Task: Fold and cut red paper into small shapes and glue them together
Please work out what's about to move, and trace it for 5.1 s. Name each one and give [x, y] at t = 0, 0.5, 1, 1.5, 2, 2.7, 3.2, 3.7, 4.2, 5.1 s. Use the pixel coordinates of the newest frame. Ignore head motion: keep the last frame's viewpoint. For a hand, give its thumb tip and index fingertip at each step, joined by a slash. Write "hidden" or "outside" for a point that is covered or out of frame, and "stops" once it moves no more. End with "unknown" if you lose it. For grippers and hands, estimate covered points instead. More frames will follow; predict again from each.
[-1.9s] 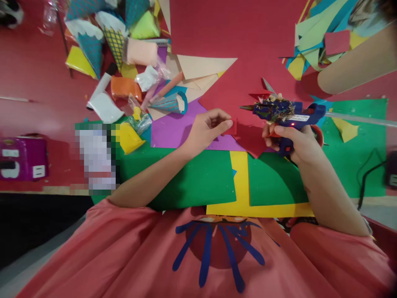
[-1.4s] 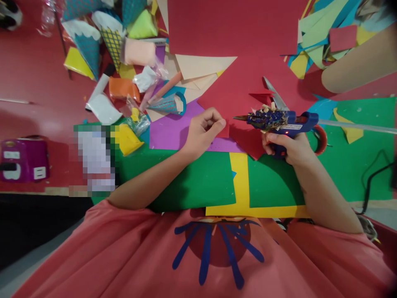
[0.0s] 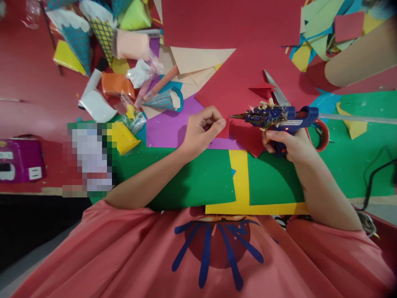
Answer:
left hand: [231, 118]/[216, 130] [232, 118]/[216, 130] [232, 118]/[216, 130] [231, 117]/[216, 129] [230, 118]/[216, 129] [227, 116]/[215, 128] [227, 115]/[216, 127] [225, 114]/[215, 127] stops
right hand: [263, 131]/[268, 139] [262, 132]/[269, 140] [264, 131]/[270, 139] [262, 132]/[269, 141] [262, 134]/[270, 142] [260, 135]/[267, 141] [260, 135]/[267, 143] [260, 136]/[267, 143] [259, 137]/[268, 144] [258, 138]/[268, 147]

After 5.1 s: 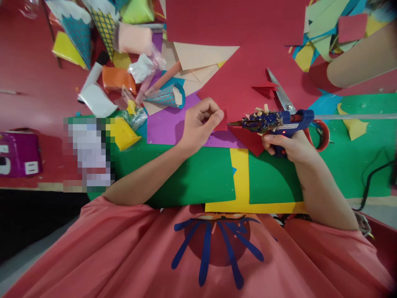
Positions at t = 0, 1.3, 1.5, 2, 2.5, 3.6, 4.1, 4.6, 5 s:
blue hot glue gun: [279, 125] [278, 126] [278, 126] [278, 126] [280, 124] [318, 111] [337, 120] [355, 130] [369, 137]
folded red paper piece: [223, 121] [222, 118] [222, 118] [223, 119] [224, 122] [214, 111] [216, 122] [216, 118] [230, 120]
left hand: [227, 110]/[215, 122] [223, 105]/[214, 119] [223, 103]/[214, 117] [226, 105]/[214, 120] [228, 110]/[216, 122] [219, 98]/[213, 117] [228, 110]/[216, 128] [223, 106]/[216, 118] [231, 114]/[223, 121]
right hand: [260, 136]/[269, 146] [259, 137]/[269, 147] [259, 137]/[269, 147] [260, 136]/[269, 147] [261, 135]/[270, 146] [308, 123]/[296, 123] unknown

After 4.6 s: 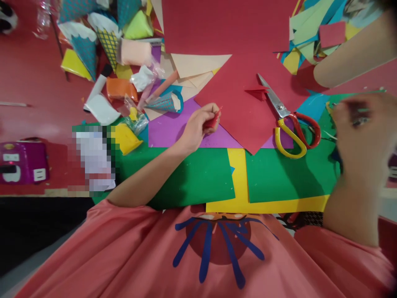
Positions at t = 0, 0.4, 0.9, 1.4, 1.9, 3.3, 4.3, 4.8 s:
blue hot glue gun: [338, 125] [351, 131] stops
folded red paper piece: [212, 121] [225, 121] [225, 124] [227, 126] [226, 127] [227, 132] stops
folded red paper piece: [257, 92] [253, 87] [252, 110] [251, 119] [249, 115] [234, 131] stops
left hand: [218, 109]/[212, 121] [226, 117]/[219, 123] [226, 121]/[217, 126] [222, 124]/[217, 128] [221, 124]/[216, 129] [223, 127]/[219, 133] stops

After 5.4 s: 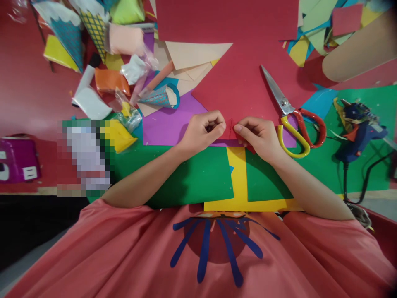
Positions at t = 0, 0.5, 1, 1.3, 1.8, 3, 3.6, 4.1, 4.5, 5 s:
folded red paper piece: [234, 131] [234, 131] [235, 131] [234, 131] [234, 131] [241, 124] [237, 128] [237, 128] [238, 124] [236, 127]
left hand: [222, 125]/[218, 132] [222, 126]/[219, 133] [223, 126]/[219, 132] [223, 125]/[219, 132] [224, 124]/[219, 132] [230, 126]/[227, 126] [229, 125]/[215, 135] [229, 125]/[215, 135] [227, 121]/[214, 132] [230, 125]/[214, 133]
right hand: [232, 126]/[238, 137] [233, 125]/[239, 136] [232, 125]/[239, 136] [232, 125]/[239, 136] [232, 126]/[239, 136] [241, 125]/[242, 125] [235, 125]/[241, 132] [234, 125]/[242, 133] [238, 121]/[243, 130] [236, 124]/[241, 133]

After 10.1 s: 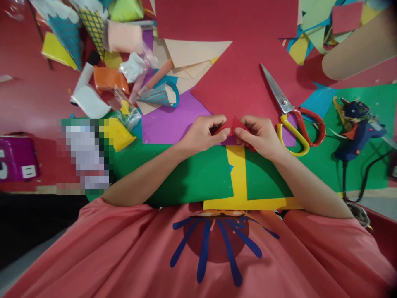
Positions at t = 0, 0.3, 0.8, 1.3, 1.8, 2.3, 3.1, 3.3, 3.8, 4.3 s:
folded red paper piece: [230, 125] [229, 125] [229, 129] [224, 143] [224, 144] [224, 138] [224, 130] [226, 125] [232, 128] [229, 131]
folded red paper piece: [238, 124] [238, 124] [238, 130] [237, 143] [237, 143] [236, 138] [234, 127] [239, 121] [240, 119] [236, 124]
left hand: [228, 130]/[214, 133] [229, 131]/[214, 133] [231, 133]/[217, 136] [229, 131]/[223, 137] [228, 134]/[222, 139] [230, 124]/[223, 133] [229, 113]/[222, 125] [227, 112]/[223, 125] [232, 123]/[227, 129] [233, 123]/[229, 126]
right hand: [229, 132]/[240, 137] [229, 132]/[242, 137] [235, 125]/[239, 129] [231, 131]/[235, 137] [231, 133]/[234, 140] [233, 128]/[235, 137] [236, 123]/[239, 127] [242, 115]/[244, 121] [243, 114]/[243, 120] [239, 118]/[242, 124]

